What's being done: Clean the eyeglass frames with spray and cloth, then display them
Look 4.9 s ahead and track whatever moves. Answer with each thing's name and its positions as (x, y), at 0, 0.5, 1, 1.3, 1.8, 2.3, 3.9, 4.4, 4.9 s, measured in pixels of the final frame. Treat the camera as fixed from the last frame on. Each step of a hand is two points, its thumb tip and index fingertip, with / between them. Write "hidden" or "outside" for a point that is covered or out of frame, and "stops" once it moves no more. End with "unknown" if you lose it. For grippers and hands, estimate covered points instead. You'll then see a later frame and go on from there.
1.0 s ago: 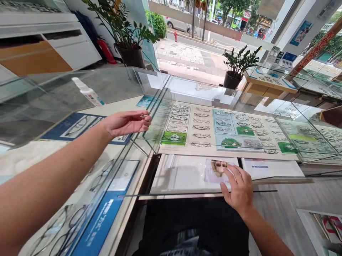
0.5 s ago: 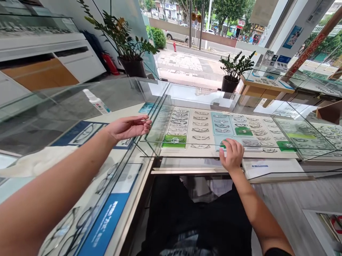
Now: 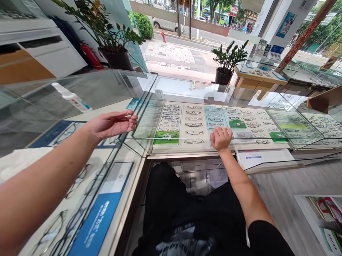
display case drawer with blue-labelled white box: (266, 160) (266, 160) (266, 160) (267, 159) (264, 154) (259, 149) hidden hidden hidden
left hand: (128, 115)/(127, 112) (129, 115)/(126, 113) (126, 119)/(121, 114) (129, 116)/(116, 115) (128, 111)/(123, 112) (134, 144)/(127, 147) unknown
right hand: (211, 132)/(211, 131) (205, 141)/(212, 133) (270, 160)/(281, 159) (273, 156)/(280, 157) (265, 143)/(270, 143) (257, 146)/(262, 139) unknown

